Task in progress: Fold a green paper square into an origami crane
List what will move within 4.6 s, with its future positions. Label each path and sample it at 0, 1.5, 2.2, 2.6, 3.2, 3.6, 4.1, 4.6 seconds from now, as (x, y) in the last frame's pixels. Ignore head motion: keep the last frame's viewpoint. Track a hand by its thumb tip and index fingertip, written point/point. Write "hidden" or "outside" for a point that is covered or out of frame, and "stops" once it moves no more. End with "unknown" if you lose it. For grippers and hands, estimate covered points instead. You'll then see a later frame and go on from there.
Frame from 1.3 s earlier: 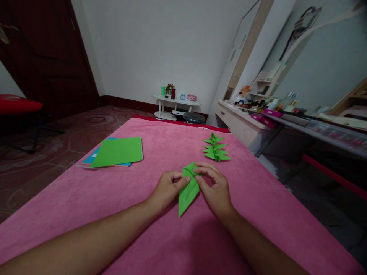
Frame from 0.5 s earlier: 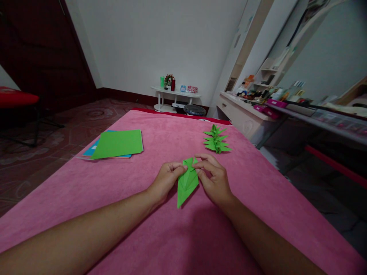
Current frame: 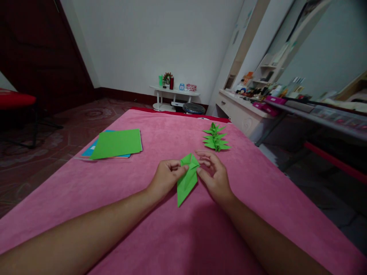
partly folded green origami paper: (188, 179) (187, 185) (190, 167) (192, 168) (190, 165) stops
left hand: (191, 167)/(190, 172) (192, 168)/(187, 175) (193, 166)/(195, 167) (193, 167)/(195, 168) (193, 169)/(187, 158) (191, 167)/(185, 157) (189, 169)/(188, 158) (182, 157)/(187, 164)
right hand: (199, 166)/(197, 156) (193, 168)/(194, 176) (198, 161)/(202, 150) (204, 156)/(201, 165) (193, 162)/(193, 163) (196, 160)/(193, 167) (190, 164)/(189, 166) (197, 159)/(196, 168)

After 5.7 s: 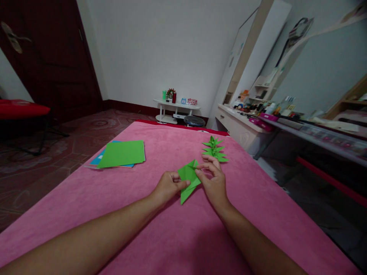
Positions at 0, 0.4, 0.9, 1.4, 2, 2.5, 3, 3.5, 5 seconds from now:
left hand: (194, 182)/(193, 182) (194, 182)/(193, 181) (191, 179)/(191, 180) (192, 185)/(192, 180) (190, 181)/(191, 181) (192, 183)/(191, 182) (190, 180)/(191, 178) (191, 182)/(189, 178) (182, 168)/(191, 173)
right hand: (199, 170)/(198, 168) (195, 173)/(196, 171) (192, 177)/(191, 174) (191, 180)/(191, 178) (195, 182)/(186, 178) (191, 180)/(185, 178) (191, 176)/(187, 180) (194, 182)/(183, 176) (200, 181)/(186, 173)

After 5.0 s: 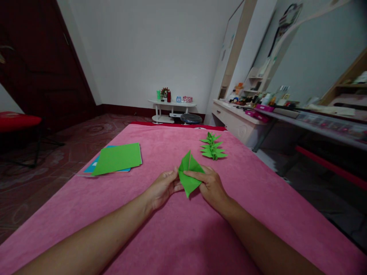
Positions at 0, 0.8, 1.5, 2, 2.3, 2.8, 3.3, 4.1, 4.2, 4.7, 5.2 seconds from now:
partly folded green origami paper: (190, 173) (190, 175) (192, 176) (191, 179) (192, 178) (187, 181) (186, 183) (192, 176) stops
left hand: (179, 168)/(189, 172) (180, 167)/(190, 173) (183, 171)/(191, 173) (184, 172)/(193, 177) (182, 169)/(191, 176) (186, 175)/(188, 178) (185, 175)/(184, 187) (181, 169)/(190, 175) (182, 170)/(190, 175) (184, 172)/(192, 179) (183, 172)/(192, 177)
right hand: (199, 179)/(184, 173) (196, 180)/(182, 173) (195, 178)/(184, 175) (197, 182)/(183, 176) (194, 181)/(184, 175) (198, 185)/(182, 177) (194, 186)/(181, 180) (199, 182)/(184, 173) (199, 182)/(184, 174) (195, 181)/(184, 176) (195, 181)/(183, 176)

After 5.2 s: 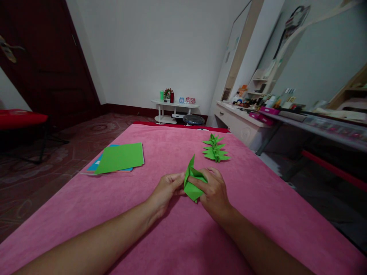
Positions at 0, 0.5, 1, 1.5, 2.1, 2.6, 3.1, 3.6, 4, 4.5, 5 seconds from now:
partly folded green origami paper: (194, 181) (192, 185) (192, 184) (191, 182) (194, 187) (197, 189) (198, 191) (199, 195) (198, 196) (199, 199) (202, 203)
left hand: (186, 174)/(194, 179) (187, 174)/(189, 186) (186, 175)/(188, 186) (185, 174)/(189, 181) (189, 178)/(193, 180) (191, 180)/(193, 183) (192, 179)/(192, 188) (194, 182)/(191, 190) (193, 183)/(190, 192) (195, 186)/(193, 194) (198, 189)/(193, 196)
right hand: (197, 184)/(186, 178) (198, 185)/(185, 181) (200, 187)/(187, 178) (197, 188)/(187, 177) (199, 176)/(202, 164) (201, 174)/(202, 164) (199, 173)/(199, 178) (199, 175)/(201, 182) (197, 176)/(199, 181) (199, 173)/(201, 183) (201, 172)/(203, 183)

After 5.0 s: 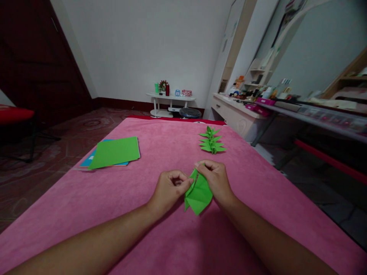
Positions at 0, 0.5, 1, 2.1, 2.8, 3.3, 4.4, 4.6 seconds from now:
partly folded green origami paper: (198, 192) (181, 170) (181, 162) (189, 174) (187, 177) (185, 175) (181, 176) (181, 177)
left hand: (194, 179)/(190, 187) (177, 162)/(175, 169) (174, 159)/(176, 165) (184, 166)/(182, 169) (190, 171)/(189, 172) (187, 171)/(187, 170) (185, 166)/(184, 172) (183, 167)/(183, 173)
right hand: (197, 163)/(199, 174) (184, 182)/(183, 171) (186, 176)/(181, 175) (191, 167)/(198, 170) (189, 170)/(196, 171) (190, 170)/(193, 170) (190, 173)/(184, 168) (190, 174)/(182, 170)

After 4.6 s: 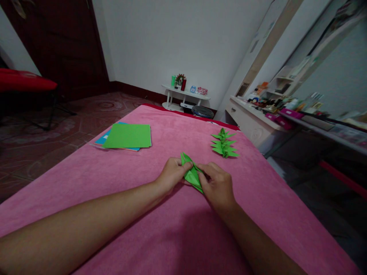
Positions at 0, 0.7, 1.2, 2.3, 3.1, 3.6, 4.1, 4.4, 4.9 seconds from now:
partly folded green origami paper: (192, 173) (191, 174) (190, 174) (192, 172) (194, 175) (195, 176) (189, 165) (187, 160) (186, 161)
left hand: (196, 164)/(195, 170) (194, 162)/(192, 169) (190, 159)/(190, 167) (193, 155)/(192, 167) (198, 160)/(190, 173) (198, 160)/(192, 173) (193, 155)/(190, 159) (191, 151)/(188, 156) (189, 153)/(186, 157)
right hand: (202, 173)/(194, 167) (201, 173)/(193, 164) (200, 175)/(191, 164) (205, 167)/(202, 166) (201, 169)/(203, 173) (201, 169)/(204, 175) (198, 169)/(202, 168) (198, 171)/(199, 168) (201, 171)/(194, 169)

